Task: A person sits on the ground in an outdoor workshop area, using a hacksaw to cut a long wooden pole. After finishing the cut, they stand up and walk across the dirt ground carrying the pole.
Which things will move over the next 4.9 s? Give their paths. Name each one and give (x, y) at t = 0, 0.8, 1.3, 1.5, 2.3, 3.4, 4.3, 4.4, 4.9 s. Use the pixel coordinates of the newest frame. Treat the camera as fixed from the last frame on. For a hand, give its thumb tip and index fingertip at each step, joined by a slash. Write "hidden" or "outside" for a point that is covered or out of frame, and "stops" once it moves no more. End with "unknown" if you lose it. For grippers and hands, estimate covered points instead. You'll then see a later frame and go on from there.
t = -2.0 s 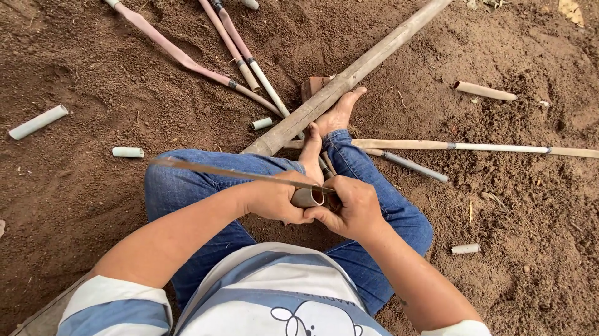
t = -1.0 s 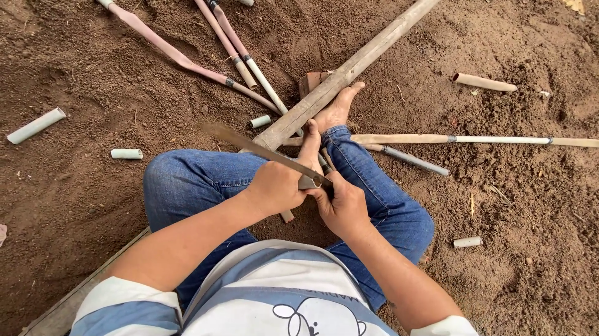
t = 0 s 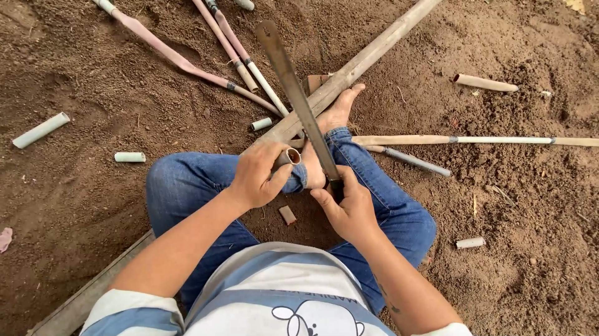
long knife with black handle: (305, 117) (254, 166) (300, 177) (328, 164) (348, 128) (347, 164) (338, 128) (339, 121) (373, 143)
short grey-brown pipe piece: (287, 158) (301, 197) (313, 208) (316, 209) (325, 177) hidden (194, 156) stops
left hand: (291, 162)/(293, 155) (302, 206)/(304, 206) (311, 231)/(305, 232) (313, 230)/(320, 227) (327, 192)/(319, 184) (160, 148)/(161, 137) (203, 159)/(187, 151) stops
right hand: (315, 190)/(329, 174) (301, 213)/(317, 194) (314, 225)/(330, 205) (324, 216)/(340, 199) (332, 185)/(340, 178) (341, 205)/(356, 178) (344, 186)/(360, 151) (342, 179)/(357, 140) (375, 195)/(390, 161)

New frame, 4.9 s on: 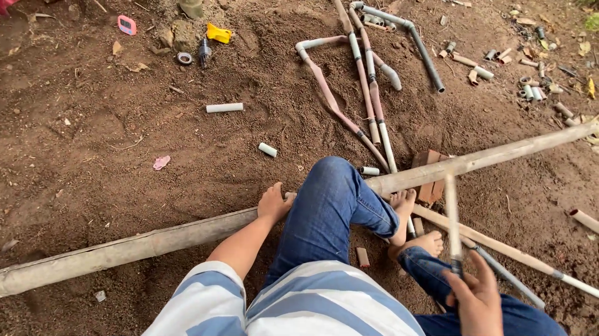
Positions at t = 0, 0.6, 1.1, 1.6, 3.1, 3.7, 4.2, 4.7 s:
long knife with black handle: (454, 233) (575, 261) (455, 171) (355, 168) stops
left hand: (292, 195)/(278, 184) (294, 194)/(284, 200) (282, 213)/(282, 209) (272, 221)/(277, 210) outside outside outside outside
right hand: (450, 279)/(472, 253) (553, 312)/(568, 294) (497, 200)/(491, 190) (525, 67)/(532, 63) unknown

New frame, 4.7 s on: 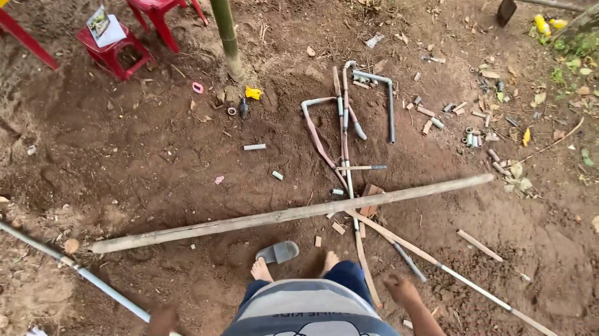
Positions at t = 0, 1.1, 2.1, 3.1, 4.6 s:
left hand: (185, 288)/(171, 310) (237, 289)/(229, 290) (172, 227)/(167, 231) (262, 152)/(256, 154) (261, 278)/(251, 272)
right hand: (384, 278)/(391, 273) (416, 308)/(417, 310) (362, 235)/(368, 236) (384, 288)/(386, 299) (407, 297)/(397, 303)

